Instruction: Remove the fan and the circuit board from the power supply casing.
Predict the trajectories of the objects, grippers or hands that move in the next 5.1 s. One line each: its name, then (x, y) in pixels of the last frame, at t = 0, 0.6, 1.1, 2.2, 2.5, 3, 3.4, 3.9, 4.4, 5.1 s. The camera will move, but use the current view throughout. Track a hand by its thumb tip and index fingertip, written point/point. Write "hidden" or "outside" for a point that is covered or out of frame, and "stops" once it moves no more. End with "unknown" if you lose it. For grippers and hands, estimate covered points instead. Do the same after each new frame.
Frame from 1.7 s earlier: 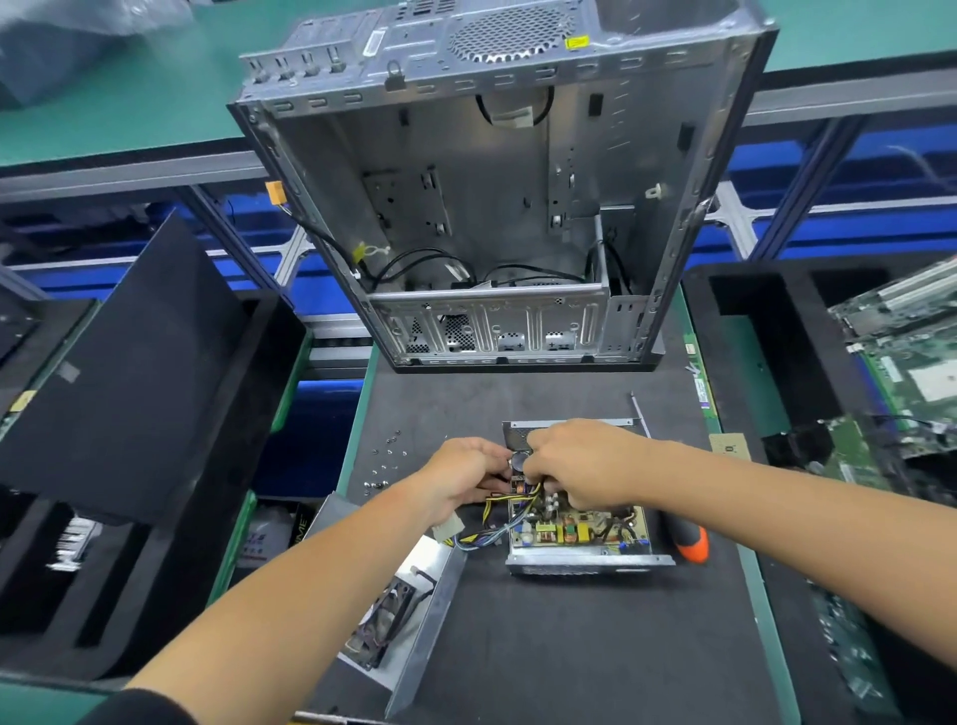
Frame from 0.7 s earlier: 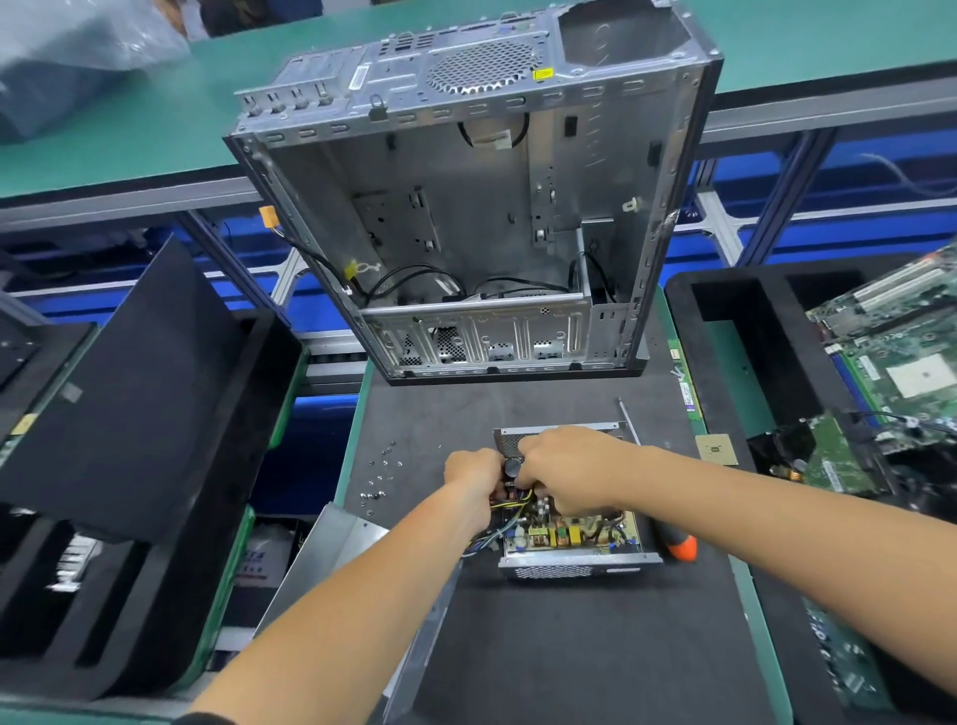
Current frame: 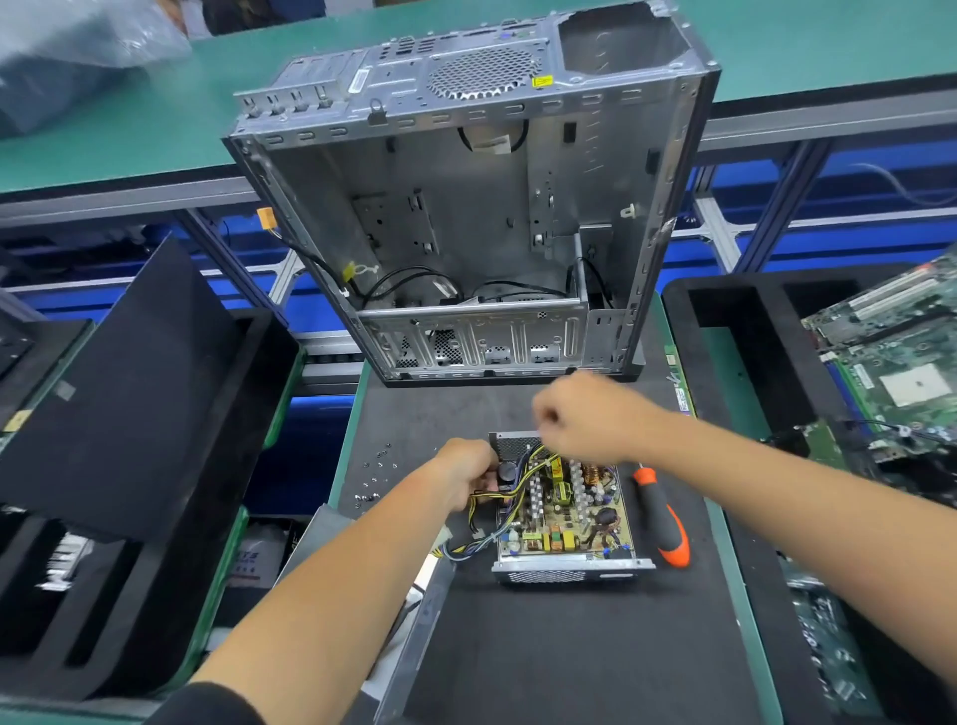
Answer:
orange and black screwdriver: (652, 492) (632, 513) (682, 467) (360, 397) (361, 406) (363, 413) (358, 413) (374, 415) (368, 418) (364, 418)
left hand: (486, 470)/(498, 466) (474, 460)/(496, 457) (480, 461)/(497, 461) (472, 462)/(476, 462) stops
right hand: (552, 424)/(549, 435) (627, 493)/(676, 505) (658, 442)/(689, 456) (477, 412)/(500, 402) (475, 426)/(490, 408) (478, 423)/(493, 410) (475, 424)/(491, 405) (481, 421)/(502, 409) (481, 423)/(497, 408) (482, 422)/(494, 404)

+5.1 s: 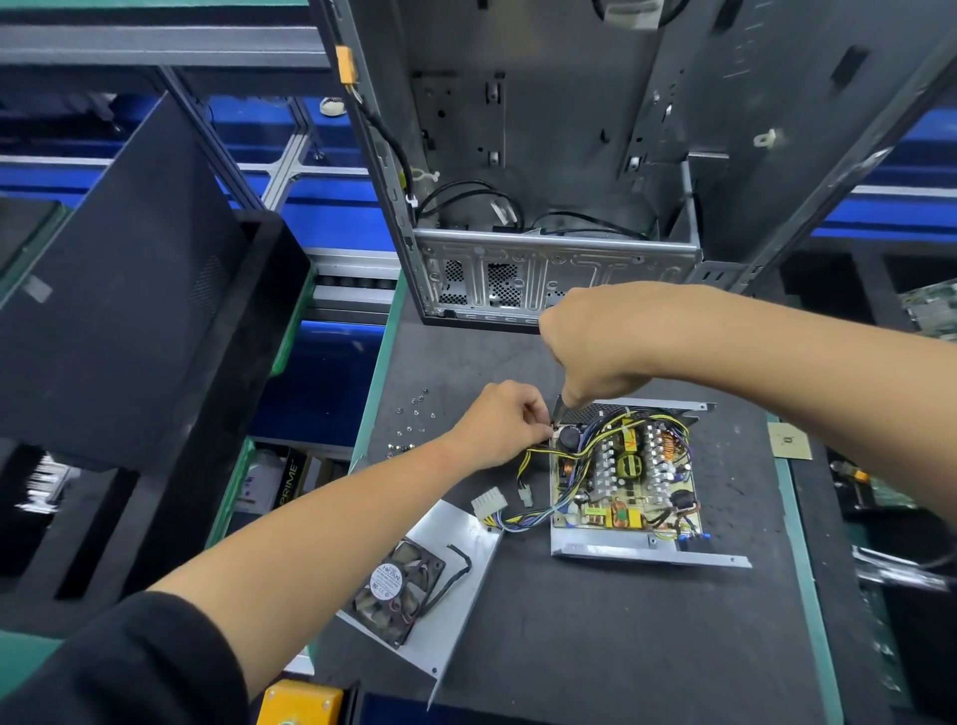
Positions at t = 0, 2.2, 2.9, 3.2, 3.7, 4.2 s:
orange and black screwdriver: (562, 404) (562, 400) (576, 392) (585, 403) (570, 401) (571, 413)
left hand: (549, 430)/(541, 429) (514, 412)/(519, 411) (540, 432)/(551, 430) (538, 438)/(553, 431) (537, 441)/(550, 431) (547, 446)/(551, 432)
right hand: (571, 385)/(595, 368) (573, 384)/(588, 373) (574, 385)/(566, 382) (597, 395)/(578, 410) (585, 395)/(564, 408) (545, 390)/(571, 383)

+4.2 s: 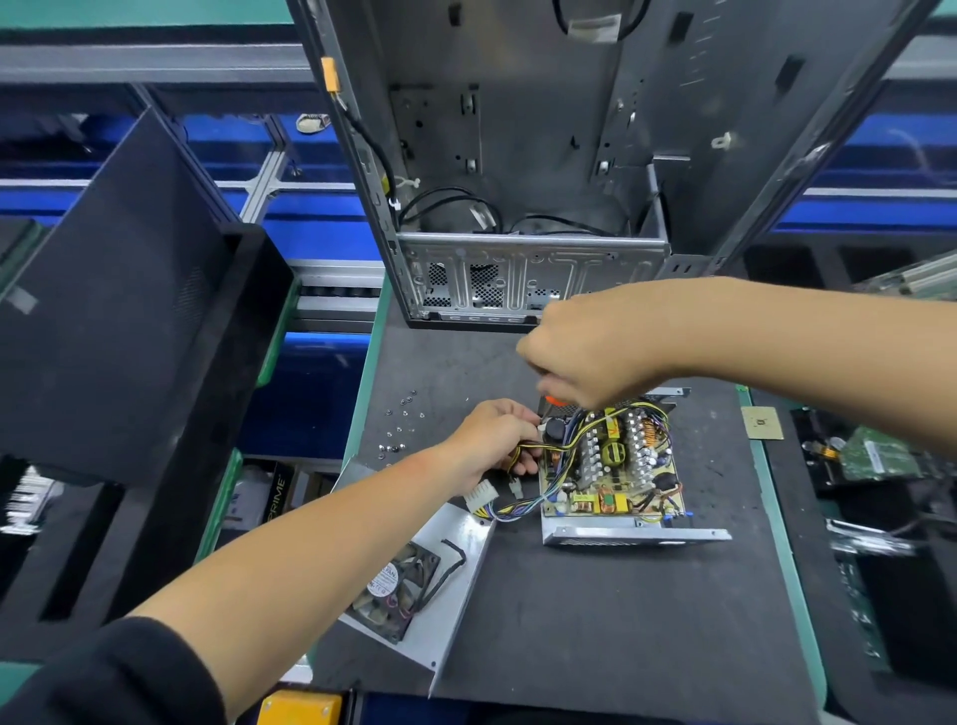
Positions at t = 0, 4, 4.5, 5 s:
orange and black screwdriver: (555, 399) (588, 367) (589, 343) (598, 339)
right hand: (529, 378)/(553, 370) (565, 369)/(553, 372) (574, 359)/(566, 362) (572, 376)/(590, 348)

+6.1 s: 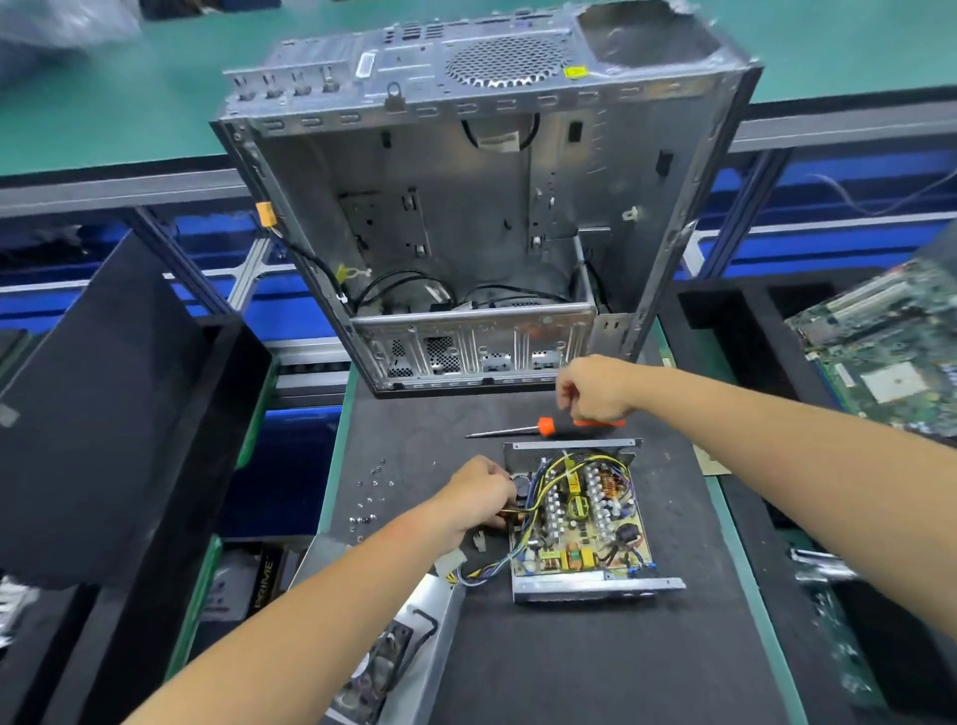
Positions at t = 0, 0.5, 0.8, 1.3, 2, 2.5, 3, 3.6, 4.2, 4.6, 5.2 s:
orange and black screwdriver: (555, 426) (602, 446) stops
power supply circuit board with wires: (580, 514) (580, 513) (586, 527) (584, 524) (607, 528) (610, 546) (633, 533) (638, 525) (673, 507) (716, 470) (610, 387)
grey metal power supply casing base: (583, 525) (583, 528) (584, 543) (585, 547) (608, 551) (597, 571) (607, 566) (610, 568) (595, 545) (593, 544) (595, 585)
left hand: (508, 488)/(507, 476) (511, 489)/(515, 486) (509, 493)/(518, 490) (510, 496)/(520, 490) (570, 438)/(571, 414) (564, 446)/(571, 462) (558, 459)/(566, 472) (571, 469)/(603, 462) (560, 465)/(600, 453) (564, 467)/(592, 452) (463, 468)/(467, 464)
right hand: (584, 407)/(567, 408) (642, 443)/(656, 462) (619, 485)/(636, 517) (598, 508)/(609, 512) (616, 502)/(633, 513) (613, 525)/(648, 539) (629, 488)/(668, 498) (637, 486)/(673, 494) (671, 470)/(713, 472) (714, 423)/(772, 419) (610, 344)/(660, 346)

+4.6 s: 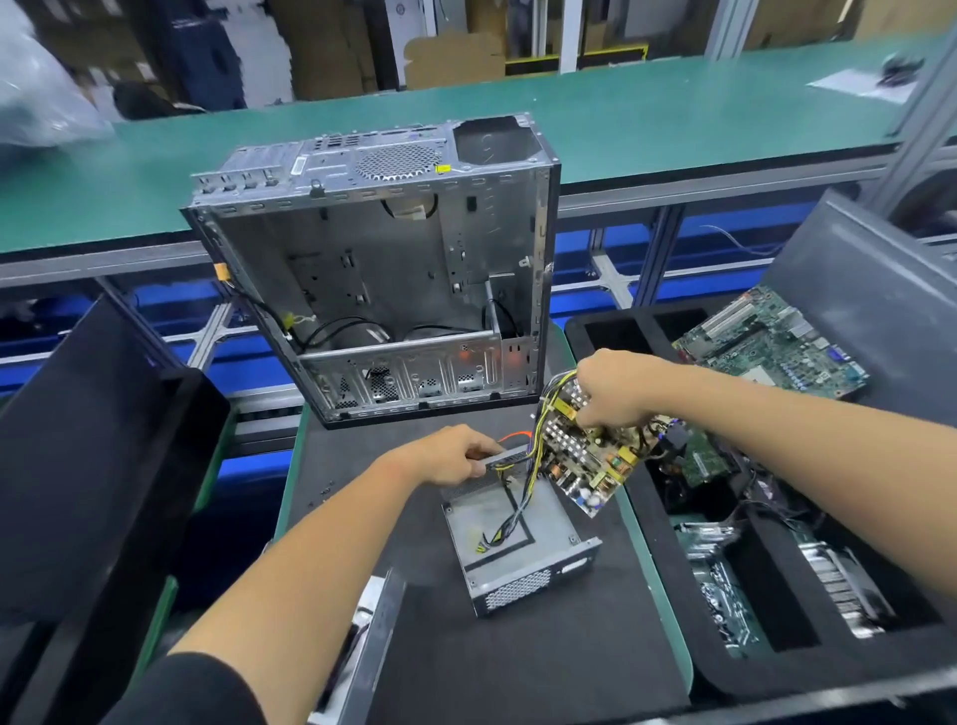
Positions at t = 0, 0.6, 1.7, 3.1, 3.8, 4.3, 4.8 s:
orange and black screwdriver: (511, 439) (511, 439) (511, 439) (486, 399) (544, 465) (537, 466) (543, 472)
power supply circuit board with wires: (589, 448) (503, 391) (384, 456) (409, 449) stops
grey metal power supply casing base: (511, 531) (512, 565) stops
left hand: (481, 465)/(505, 452) (393, 471)/(398, 469) (348, 459)/(345, 465) (377, 465)/(367, 474) (379, 465)/(365, 466) (381, 464)/(363, 464) (364, 463)/(358, 469)
right hand: (582, 411)/(612, 400) (498, 357)/(525, 352) (397, 431)/(407, 435) (541, 434)/(527, 414) (542, 454)/(559, 457) (533, 447)/(545, 453) (526, 431)/(530, 437)

